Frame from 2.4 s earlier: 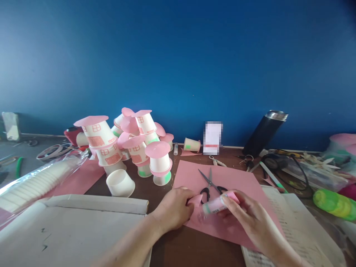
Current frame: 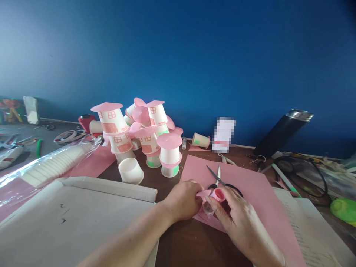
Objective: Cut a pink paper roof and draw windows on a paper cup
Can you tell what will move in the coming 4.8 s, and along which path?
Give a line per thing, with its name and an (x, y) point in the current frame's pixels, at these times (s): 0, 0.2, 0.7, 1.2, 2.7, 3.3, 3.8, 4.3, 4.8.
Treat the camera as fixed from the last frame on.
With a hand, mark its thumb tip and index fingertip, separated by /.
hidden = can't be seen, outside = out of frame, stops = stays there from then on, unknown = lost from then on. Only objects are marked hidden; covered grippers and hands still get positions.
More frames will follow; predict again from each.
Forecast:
pink glue stick: (215, 200) (220, 198) (222, 197) (227, 199) (223, 202) (220, 205) (219, 208) (230, 203) (299, 177)
right hand: (211, 196)/(212, 195) (222, 188)/(220, 196) (224, 190)/(223, 193) (224, 196)/(227, 198) (224, 192)/(224, 201) (222, 196)/(223, 206) (219, 199)/(222, 209) (232, 195)/(229, 198) (291, 176)/(301, 169)

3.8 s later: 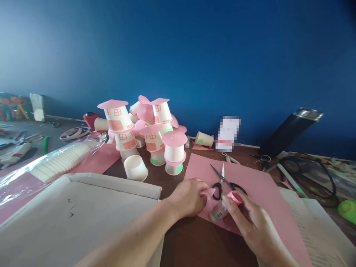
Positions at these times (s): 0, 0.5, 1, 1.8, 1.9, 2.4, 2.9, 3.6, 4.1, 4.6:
pink glue stick: (225, 206) (236, 202) (308, 177) (283, 181) stops
pink paper circle roof: (210, 200) (209, 200) (210, 199) (213, 198) (215, 196) (233, 195) stops
left hand: (204, 196)/(204, 201) (205, 195)/(202, 201) (206, 195)/(202, 198) (210, 192)/(209, 201) (211, 190)/(215, 196) (225, 202)/(236, 195) (222, 184)/(219, 186) (224, 186)/(221, 196) (220, 183)/(217, 196) (222, 183)/(218, 196)
right hand: (225, 197)/(228, 207) (239, 193)/(235, 197) (300, 176)/(310, 169) (281, 180)/(281, 176) (266, 183)/(263, 189) (239, 190)/(238, 208) (243, 189)/(236, 199) (242, 192)/(238, 201) (238, 195)/(236, 203) (239, 194)/(229, 194)

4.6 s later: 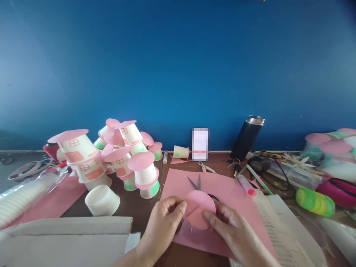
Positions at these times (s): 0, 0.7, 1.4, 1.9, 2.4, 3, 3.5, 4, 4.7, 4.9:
left hand: (188, 200)/(187, 215) (188, 200)/(186, 216) (189, 202)/(187, 219) (193, 207)/(189, 219) (193, 210)/(191, 218) (198, 214)/(196, 203) (198, 216)/(194, 224) (202, 215)/(197, 223) (195, 211)/(193, 219) (194, 213)/(191, 219)
right hand: (204, 208)/(199, 209) (205, 208)/(201, 212) (204, 208)/(207, 218) (204, 208)/(208, 218) (203, 209)/(209, 219) (199, 212)/(193, 211) (201, 209)/(197, 210) (199, 209)/(195, 207) (209, 172)/(204, 166) (202, 162)/(200, 159)

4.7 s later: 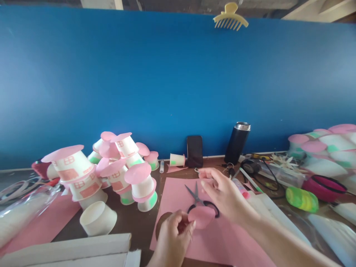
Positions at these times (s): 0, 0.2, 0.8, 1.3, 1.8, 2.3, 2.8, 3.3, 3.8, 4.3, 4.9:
pink paper circle roof: (201, 217) (202, 217) (204, 218) (204, 220) (203, 217) (191, 201) (195, 205) (197, 208) (201, 209) (198, 210) (201, 212)
left hand: (194, 220)/(192, 228) (193, 221)/(191, 229) (192, 224)/(190, 230) (192, 225)/(192, 230) (194, 221)/(192, 229) (186, 207)/(183, 218) (193, 210)/(188, 223) (195, 213)/(190, 223) (192, 214)/(195, 224) (195, 216)/(195, 225) (199, 220)/(198, 225)
right hand: (204, 179)/(199, 173) (197, 169)/(196, 166) (197, 164)/(195, 161) (197, 162)/(196, 159) (214, 187)/(213, 181) (203, 203)/(197, 202) (193, 211)/(189, 215) (195, 209)/(193, 218) (198, 207)/(194, 209) (196, 209)/(194, 215) (198, 209)/(197, 214)

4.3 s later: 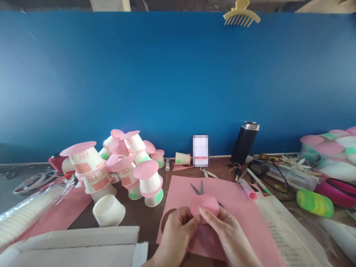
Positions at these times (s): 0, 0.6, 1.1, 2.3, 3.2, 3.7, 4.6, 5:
pink paper circle roof: (205, 208) (207, 210) (208, 211) (207, 210) (205, 207) (202, 209) (205, 214) (203, 219)
left hand: (201, 213)/(201, 222) (206, 217)/(204, 222) (207, 219)/(205, 222) (205, 215)/(202, 225) (203, 213)/(199, 225) (183, 209)/(190, 206) (177, 196)/(176, 188) (195, 209)/(193, 198)
right hand: (202, 206)/(200, 212) (204, 207)/(203, 211) (204, 206)/(199, 208) (204, 206)/(199, 207) (202, 210)/(197, 212) (203, 212)/(201, 211) (213, 210)/(207, 201) (211, 215)/(202, 202)

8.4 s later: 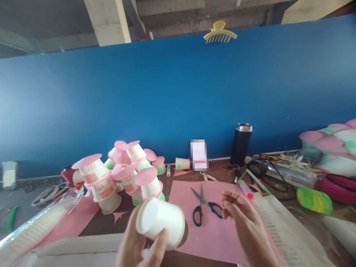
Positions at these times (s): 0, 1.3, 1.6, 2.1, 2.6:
plain white paper cup: (161, 222) (190, 206) (188, 202) (191, 204) (191, 205)
left hand: (161, 220)/(148, 196) (190, 208)/(178, 191) (183, 198)/(178, 188) (186, 200)/(180, 187) (187, 201)/(181, 188)
right hand: (224, 198)/(223, 195) (248, 161)/(248, 156) (256, 166)/(255, 163) (262, 180)/(260, 182) (259, 183)/(261, 185)

